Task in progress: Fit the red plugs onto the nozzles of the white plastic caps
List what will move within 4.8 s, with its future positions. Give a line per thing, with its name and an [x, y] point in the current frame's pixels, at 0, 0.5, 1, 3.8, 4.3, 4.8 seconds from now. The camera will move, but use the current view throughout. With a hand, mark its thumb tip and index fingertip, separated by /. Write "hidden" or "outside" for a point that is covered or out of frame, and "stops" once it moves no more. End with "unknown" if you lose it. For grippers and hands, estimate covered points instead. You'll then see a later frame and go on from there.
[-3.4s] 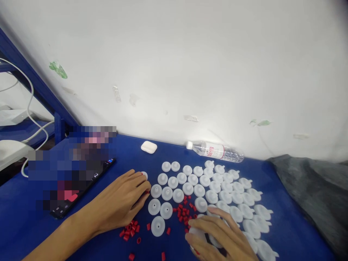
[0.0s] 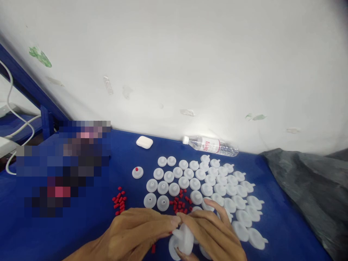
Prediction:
white plastic cap: [184, 238] [183, 243] hidden [137, 183] stops
small red plug: hidden [170, 237] hidden [136, 181] stops
right hand: [185, 236]/[181, 217] [181, 245]/[179, 224] [183, 243]/[183, 210] unknown

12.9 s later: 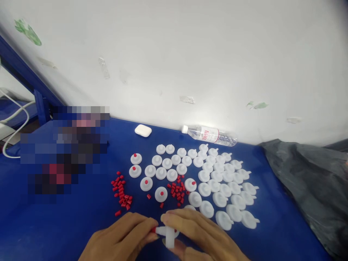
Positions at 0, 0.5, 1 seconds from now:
white plastic cap: [169, 236] [187, 211] [201, 192]

